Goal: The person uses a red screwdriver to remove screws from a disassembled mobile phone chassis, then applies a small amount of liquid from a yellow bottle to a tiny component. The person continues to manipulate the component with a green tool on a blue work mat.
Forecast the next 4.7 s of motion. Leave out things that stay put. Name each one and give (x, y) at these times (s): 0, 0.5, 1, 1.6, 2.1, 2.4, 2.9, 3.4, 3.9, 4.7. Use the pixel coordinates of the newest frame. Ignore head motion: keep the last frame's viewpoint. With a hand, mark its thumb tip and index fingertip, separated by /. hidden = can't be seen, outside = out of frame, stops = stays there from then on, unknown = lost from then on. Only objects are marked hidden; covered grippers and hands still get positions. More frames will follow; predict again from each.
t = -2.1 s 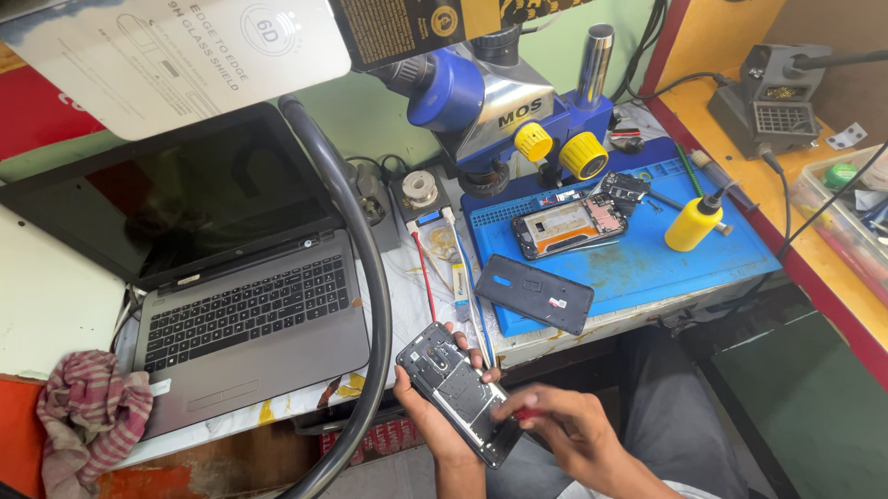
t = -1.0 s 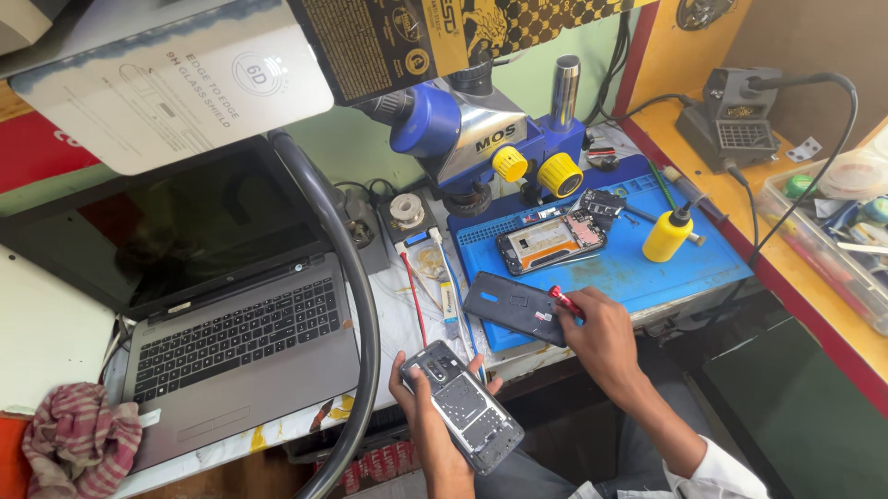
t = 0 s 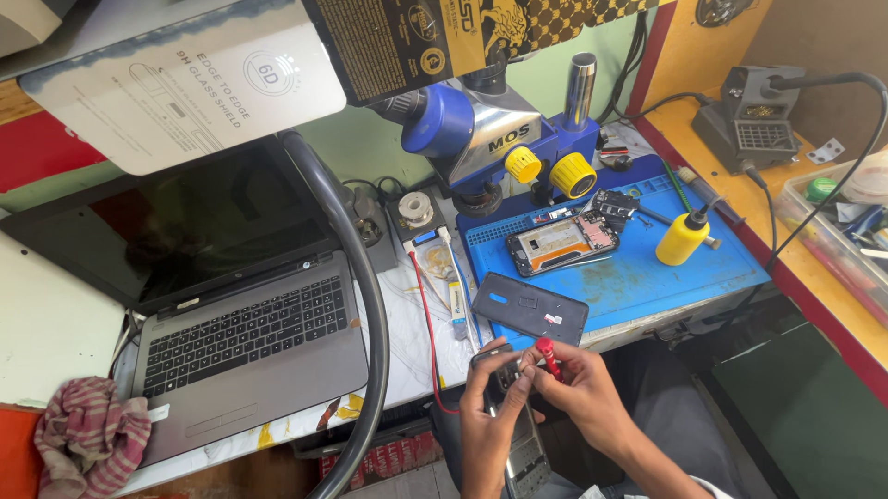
red screwdriver: (549, 359) (558, 375) (545, 403) (536, 411) (532, 416) (535, 427) (529, 422) (529, 418) (531, 431) (527, 432)
left hand: (526, 375)/(521, 356) (524, 385)/(526, 381) (523, 389)/(522, 385) (529, 392)/(527, 389) (522, 390)/(525, 384) stops
right hand: (533, 372)/(525, 365) (532, 383)/(531, 380) (527, 397)/(532, 380) (526, 401)/(535, 382) (536, 408)/(532, 379) (537, 400)/(531, 383) (530, 407)/(533, 384) (530, 397)/(534, 374) (537, 401)/(530, 381) (536, 404)/(530, 381)

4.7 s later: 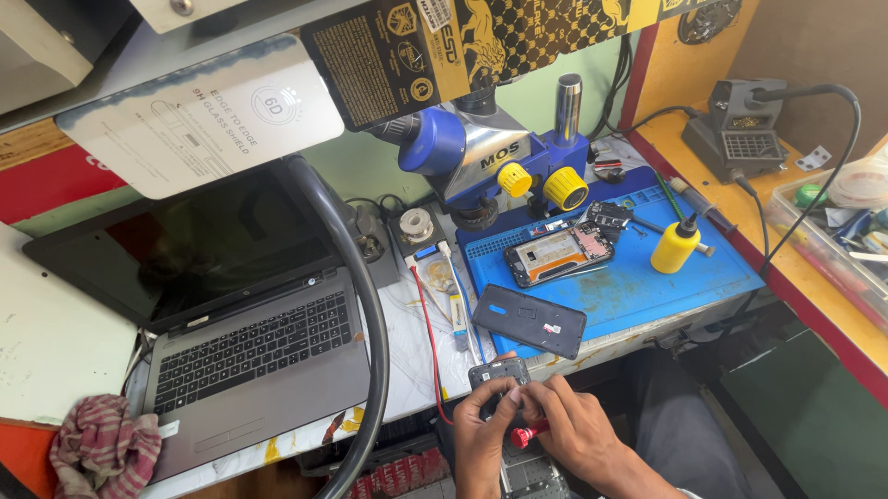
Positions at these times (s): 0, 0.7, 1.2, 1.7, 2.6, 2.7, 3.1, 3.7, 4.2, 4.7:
red screwdriver: (527, 434) (530, 424) (542, 399) (550, 397) (547, 389) (547, 387) (547, 386) (549, 385) (551, 384) (568, 391)
right hand: (537, 406)/(529, 383) (529, 411)/(531, 374) (526, 398)/(529, 387) (527, 392)/(525, 389) (524, 390)/(519, 395) (525, 389)/(517, 392) (524, 387)/(516, 393) (527, 388)/(514, 393) (529, 389)/(517, 390) (527, 402)/(524, 393)

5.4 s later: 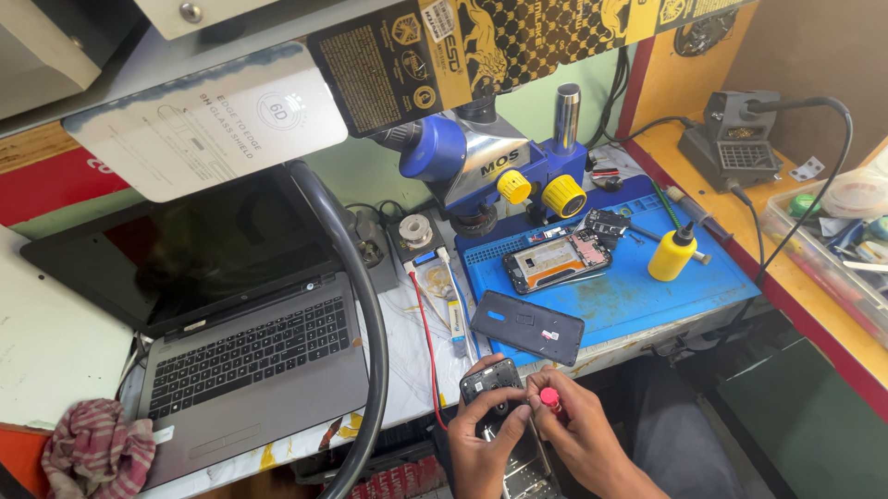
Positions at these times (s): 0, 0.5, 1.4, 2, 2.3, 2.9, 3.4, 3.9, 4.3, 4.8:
black phone chassis with camera module: (515, 438) (509, 438) (515, 438) (517, 441) (517, 435) (528, 441) (527, 442) (529, 440) (530, 437) (517, 403)
red screwdriver: (552, 401) (539, 417) (533, 423) (525, 431) (562, 384) (567, 431) (574, 439) (567, 435) (566, 424) (573, 416)
left hand: (530, 413)/(524, 395) (525, 406)/(519, 401) (519, 408)/(520, 406) (511, 400)/(512, 395) (509, 408)/(515, 410) (524, 414)/(529, 415) (524, 419)/(531, 419) (523, 412)/(526, 411) (522, 407)/(523, 405) (512, 382)/(462, 342)
right hand: (533, 404)/(531, 398) (530, 421)/(528, 393) (520, 423)/(524, 400) (521, 435)/(520, 409) (554, 390)/(544, 400) (535, 429)/(528, 404) (536, 430)/(533, 412) (534, 421)/(532, 406) (540, 415)/(549, 406) (554, 438)/(563, 437)

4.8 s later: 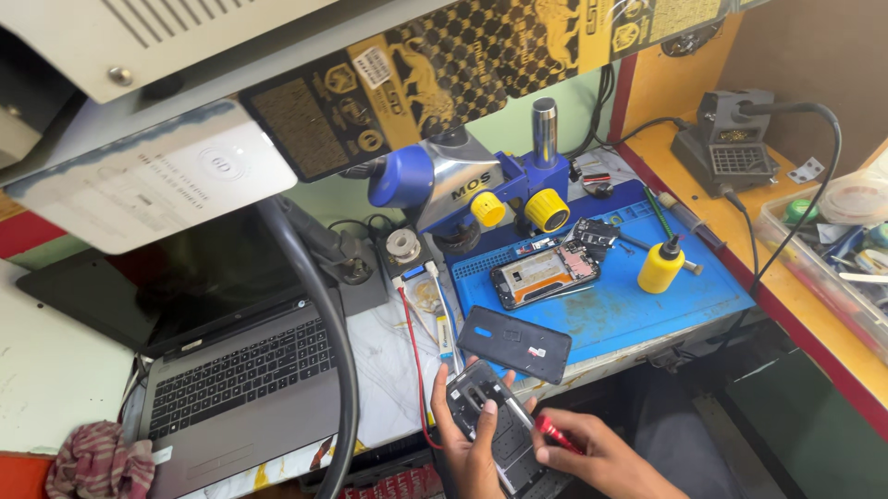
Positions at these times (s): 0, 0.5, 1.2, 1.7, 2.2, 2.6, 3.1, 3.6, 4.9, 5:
black phone chassis with camera module: (497, 426) (544, 311) (534, 275) stops
red screwdriver: (558, 435) (584, 290) (561, 263) (581, 302) (628, 416) (629, 440) (628, 455) (647, 498) outside outside
tiny phone component: hidden hidden hidden hidden (571, 449) (565, 452) (570, 466) (579, 480) (575, 498) outside
left hand: (492, 403)/(444, 360) (515, 394)/(468, 355) (511, 418)/(487, 392) (540, 425)/(527, 399) (563, 457)/(565, 446) (561, 464)/(561, 459) (567, 474)/(558, 464) (574, 472)/(574, 479) (579, 497)/(570, 498) (578, 496)/outside
right hand: (538, 458)/(547, 456) (568, 314)/(570, 313) (560, 275)/(555, 264) (567, 316)/(562, 314) (575, 454)/(577, 443) (569, 461)/(568, 452) (579, 466)/(576, 459) (587, 479)/(587, 466) (588, 495)/(592, 486) (585, 494)/(591, 484)

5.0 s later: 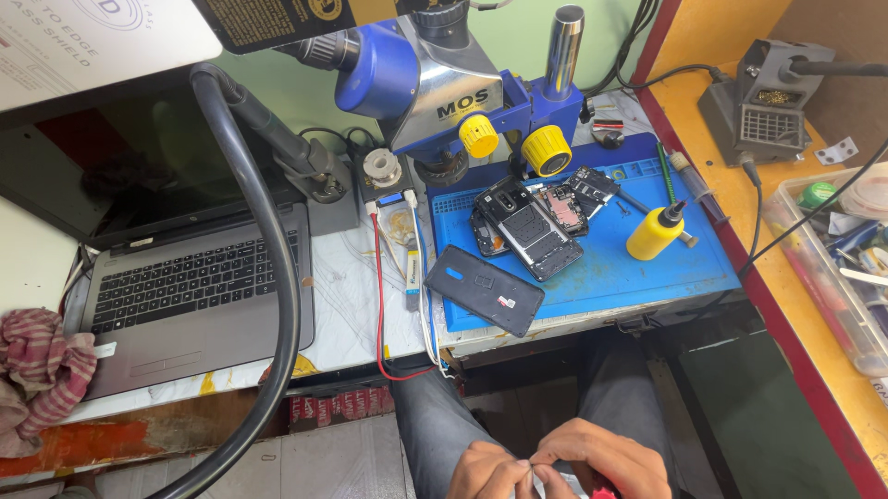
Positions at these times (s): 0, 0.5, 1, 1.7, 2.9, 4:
red screwdriver: (604, 495) (582, 498) outside hidden (591, 498) (599, 466)
tiny phone component: (527, 463) (534, 461) (528, 457) hidden (537, 469) (537, 479)
left hand: (530, 458)/(521, 461) (536, 455)/(528, 459) (526, 454)/(520, 452) (528, 455)/(522, 460) (549, 462)/(533, 469) (544, 480)/(528, 481)
right hand: (540, 461)/(548, 453) (541, 455)/(546, 452) (537, 457)/(539, 451) (545, 485)/(546, 462) (551, 472)/(557, 466) (556, 477)/(554, 480)

